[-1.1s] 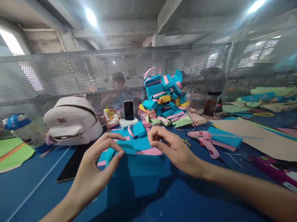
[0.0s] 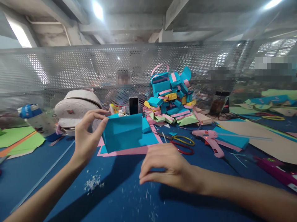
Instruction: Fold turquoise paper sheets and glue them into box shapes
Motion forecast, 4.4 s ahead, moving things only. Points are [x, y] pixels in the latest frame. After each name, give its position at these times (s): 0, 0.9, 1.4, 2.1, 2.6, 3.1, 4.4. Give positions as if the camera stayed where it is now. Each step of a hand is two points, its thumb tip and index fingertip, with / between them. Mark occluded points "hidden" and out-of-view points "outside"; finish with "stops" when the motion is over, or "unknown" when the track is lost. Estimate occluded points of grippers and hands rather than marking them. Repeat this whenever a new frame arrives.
folded turquoise paper sheet: [123, 133] [114, 128] [129, 145] [161, 146] [155, 149] [155, 151] [143, 126]
left hand: [108, 119]/[108, 122] [94, 114]/[95, 116] [119, 131]/[120, 133] [154, 179]/[148, 124] [152, 162]/[152, 130] [145, 165]/[144, 124] [143, 143]/[127, 113]
right hand: [140, 182]/[143, 182] [99, 173]/[101, 176] [132, 135]/[129, 130] [156, 119]/[156, 123] [149, 123]/[146, 123] [147, 126]/[145, 126] [154, 135]/[152, 135]

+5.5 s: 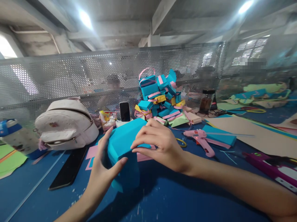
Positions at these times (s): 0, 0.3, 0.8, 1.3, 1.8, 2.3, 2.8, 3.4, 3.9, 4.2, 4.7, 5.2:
right hand: [133, 150]/[131, 149] [133, 151]/[132, 150] [132, 152]/[134, 152] [133, 149]/[134, 148] [134, 151]/[133, 150] [135, 145]/[136, 146] [133, 152]/[133, 152] [134, 153]/[135, 155] [133, 153]/[132, 151] [134, 152]/[135, 153] [136, 151]/[138, 153] [134, 151]/[135, 149]

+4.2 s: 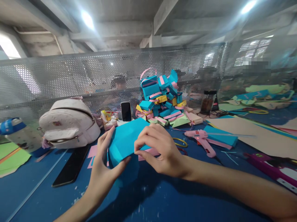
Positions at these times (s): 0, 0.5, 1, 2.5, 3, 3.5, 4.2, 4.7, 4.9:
folded turquoise paper sheet: [126, 146] [125, 145] [126, 142] [130, 163] [116, 145] [114, 145] [111, 145] stops
left hand: [130, 152]/[115, 127] [129, 152]/[115, 126] [128, 151]/[114, 126] [121, 141]/[121, 134] [104, 130]/[107, 132] unknown
right hand: [136, 150]/[137, 151] [138, 149]/[140, 151] [136, 149]/[137, 147] [139, 155]/[138, 157] [122, 186]/[123, 185] [105, 202]/[105, 199] [94, 198]/[94, 199] [75, 203]/[93, 197] [76, 194]/[94, 189]

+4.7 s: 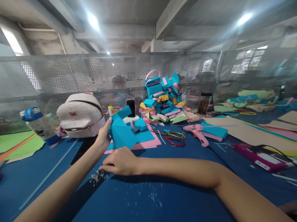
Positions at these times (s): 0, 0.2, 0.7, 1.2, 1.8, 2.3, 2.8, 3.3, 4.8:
folded turquoise paper sheet: [121, 131] [121, 130] [121, 129] [130, 123] [146, 123] [141, 122] [145, 132] [144, 130] [143, 141]
right hand: [98, 169]/[110, 169] [98, 164]/[109, 164] [106, 159]/[113, 159] [138, 124]/[134, 123] [153, 116]/[147, 114] [155, 122]/[150, 110] [151, 127]/[148, 116] [152, 124]/[148, 116] [153, 121]/[147, 119]

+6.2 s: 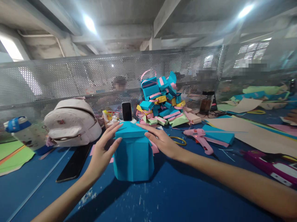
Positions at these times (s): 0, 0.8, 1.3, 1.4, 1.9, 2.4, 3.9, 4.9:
folded turquoise paper sheet: [133, 152] [138, 168] [148, 135] [144, 139] [130, 131] [129, 143] [131, 140] [146, 155]
left hand: [121, 137]/[123, 124] [119, 137]/[122, 129] [122, 136]/[122, 134] [119, 135]/[120, 134] [118, 141]/[118, 136] [122, 136]/[127, 131] [108, 139]/[114, 126] [138, 193]/[149, 186]
right hand: [145, 134]/[137, 124] [146, 128]/[139, 131] [141, 137]/[135, 150] [142, 143]/[133, 158] [145, 138]/[145, 116] [144, 141]/[145, 138] [141, 148]/[140, 148] [161, 162]/[156, 158]

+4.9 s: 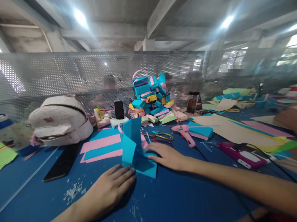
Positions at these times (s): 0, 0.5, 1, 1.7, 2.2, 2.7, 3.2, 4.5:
folded turquoise paper sheet: [135, 150] [134, 146] [135, 145] [135, 143] [135, 143] [134, 145] [135, 143] [132, 145]
left hand: [126, 185]/[136, 177] [139, 187]/[140, 169] [135, 184]/[135, 165] [139, 184]/[136, 165] [138, 183]/[136, 165] [139, 186]/[138, 163] [140, 187]/[139, 163] [138, 178]/[136, 163]
right hand: [148, 156]/[145, 152] [142, 158]/[136, 154] [137, 165]/[133, 160] [145, 166]/[134, 158] [141, 156]/[136, 148] [144, 161]/[139, 155] [142, 156]/[142, 159] [149, 164]/[137, 154]

